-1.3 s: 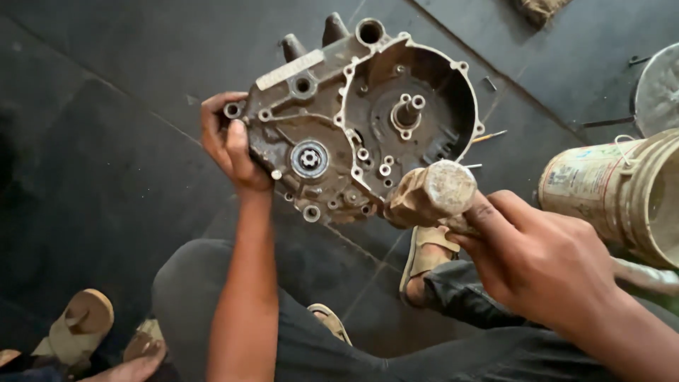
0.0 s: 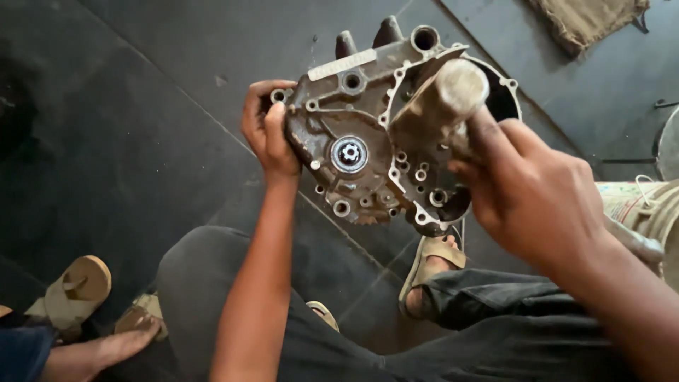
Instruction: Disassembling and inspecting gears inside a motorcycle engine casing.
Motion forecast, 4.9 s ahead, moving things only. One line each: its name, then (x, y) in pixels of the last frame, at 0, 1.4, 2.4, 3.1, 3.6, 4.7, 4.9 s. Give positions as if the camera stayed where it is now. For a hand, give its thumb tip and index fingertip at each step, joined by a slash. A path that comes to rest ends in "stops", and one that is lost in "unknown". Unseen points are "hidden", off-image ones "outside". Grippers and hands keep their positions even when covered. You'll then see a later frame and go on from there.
heavy steel hammer: (446, 111) (428, 148) (396, 65) (424, 130) (424, 171) (566, 85) (587, 103)
left hand: (278, 108)/(287, 94) (273, 100)/(286, 94) (268, 98)/(279, 92) (274, 99)/(285, 93) (273, 100)/(284, 95) (280, 103)/(291, 98) (280, 106)/(292, 100)
right hand: (459, 175)/(470, 119) (463, 204)/(454, 150) (426, 134)/(424, 60) (458, 189)/(458, 128) (457, 219)/(454, 173) (565, 147)/(587, 88) (579, 165)/(608, 108)

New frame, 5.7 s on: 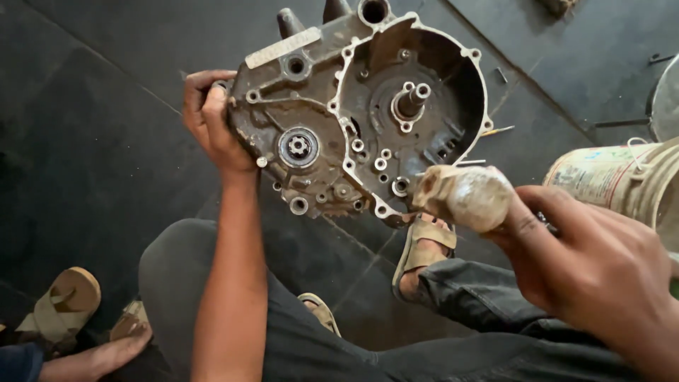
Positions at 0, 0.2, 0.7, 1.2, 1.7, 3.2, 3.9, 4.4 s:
metal engine crankcase: (352, 111) (354, 111) (349, 105) (346, 111) (340, 112) (337, 119) (347, 119) (349, 125)
heavy steel hammer: (465, 198) (450, 212) (420, 201) (367, 153) (355, 157) (328, 65) (503, 40) (520, 64)
right hand: (496, 234)/(500, 195) (488, 247)/(482, 220) (461, 241)/(450, 215) (403, 203)/(391, 158) (390, 205)/(385, 165) (369, 142)/(355, 66) (529, 96)/(548, 27) (530, 123)/(557, 64)

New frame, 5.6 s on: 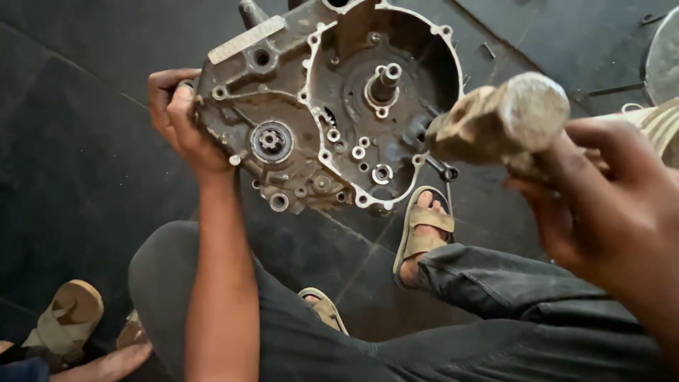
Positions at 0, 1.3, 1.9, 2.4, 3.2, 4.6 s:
heavy steel hammer: (501, 125) (472, 134) (527, 75) (528, 41) outside (241, 15)
left hand: (180, 90)/(195, 82) (188, 92)/(201, 83) (191, 91)/(209, 82) (193, 88)/(209, 79) (178, 97)/(189, 83) (170, 92)/(180, 79)
right hand: (519, 179)/(531, 131) (484, 196)/(492, 157) (539, 133)/(569, 72) (533, 101)/(563, 33) (423, 4)/outside (316, 79)/outside

